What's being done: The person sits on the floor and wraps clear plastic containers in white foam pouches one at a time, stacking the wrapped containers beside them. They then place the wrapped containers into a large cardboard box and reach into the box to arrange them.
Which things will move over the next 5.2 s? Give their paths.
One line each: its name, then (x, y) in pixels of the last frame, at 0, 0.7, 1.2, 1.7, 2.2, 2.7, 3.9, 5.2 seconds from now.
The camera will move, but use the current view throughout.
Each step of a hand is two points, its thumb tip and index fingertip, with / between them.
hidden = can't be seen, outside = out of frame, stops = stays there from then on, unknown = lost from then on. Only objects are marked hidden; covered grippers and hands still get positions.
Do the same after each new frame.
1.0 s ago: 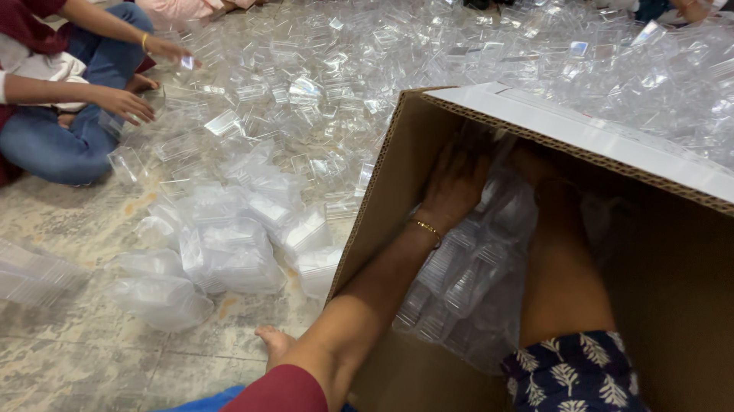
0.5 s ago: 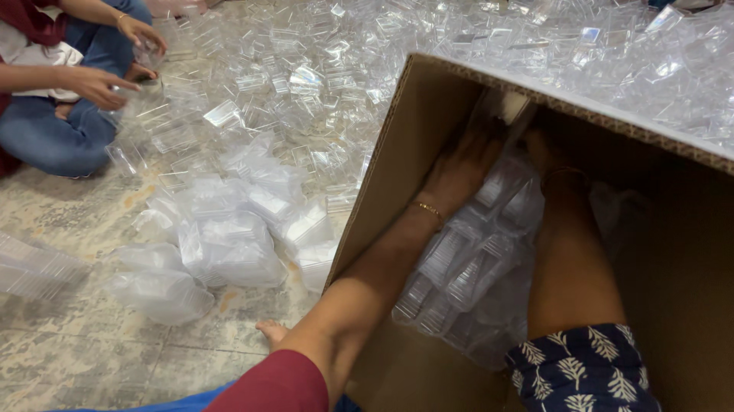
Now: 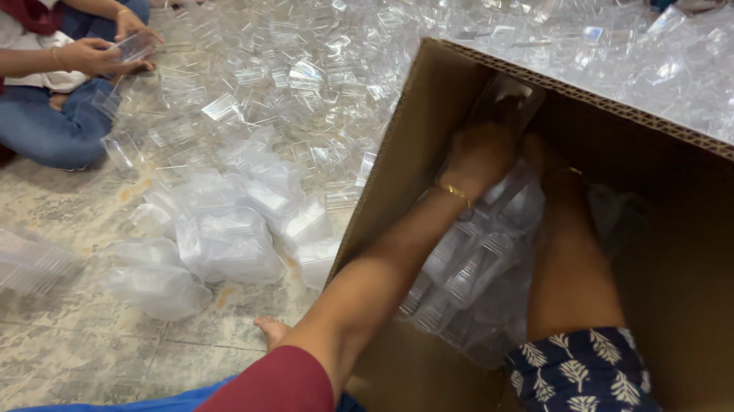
large white cardboard box: (550, 235) (550, 235) (527, 264) (538, 278) (531, 288) (521, 283) (505, 283) (478, 245)
stack of clear plastic containers: (500, 126) (499, 134) (491, 157) hidden hidden hidden hidden hidden
left hand: (511, 148)/(507, 115) (474, 176)/(472, 162) (410, 172)/(404, 139) (403, 194)/(411, 171) (411, 216)/(419, 191) (410, 232)/(415, 209) (394, 225)/(396, 195) (564, 68)/(547, 63)
right hand: (510, 139)/(517, 128) (518, 117)/(511, 116) (516, 121)/(513, 119) (499, 100)/(518, 78) (496, 82)/(510, 66) (482, 91)/(493, 78) (516, 83)/(533, 74) (502, 36)/(519, 27)

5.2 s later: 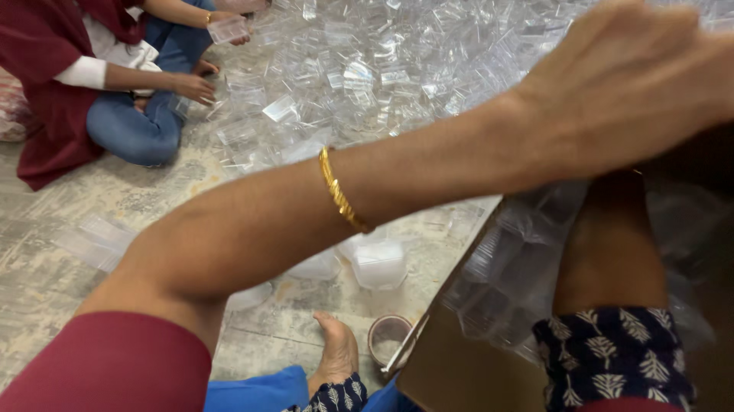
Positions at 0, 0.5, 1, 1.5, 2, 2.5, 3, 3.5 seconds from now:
large white cardboard box: (591, 269) (611, 283) (618, 310) (615, 312) (611, 323) (610, 328) (611, 325) (616, 324)
left hand: (721, 79)/(696, 73) (730, 117)/(708, 113) (633, 94)/(698, 54) (615, 86)/(644, 123) (611, 129)/(642, 141) (589, 128)/(627, 145) (595, 128)/(634, 144) (602, 124)/(637, 135)
right hand: (606, 37)/(625, 27) (585, 48)/(601, 38) (588, 123)/(598, 115) (565, 104)/(575, 97) (576, 120)/(584, 114) (562, 141)/(569, 137) (528, 161)/(534, 159) (524, 179)/(530, 179)

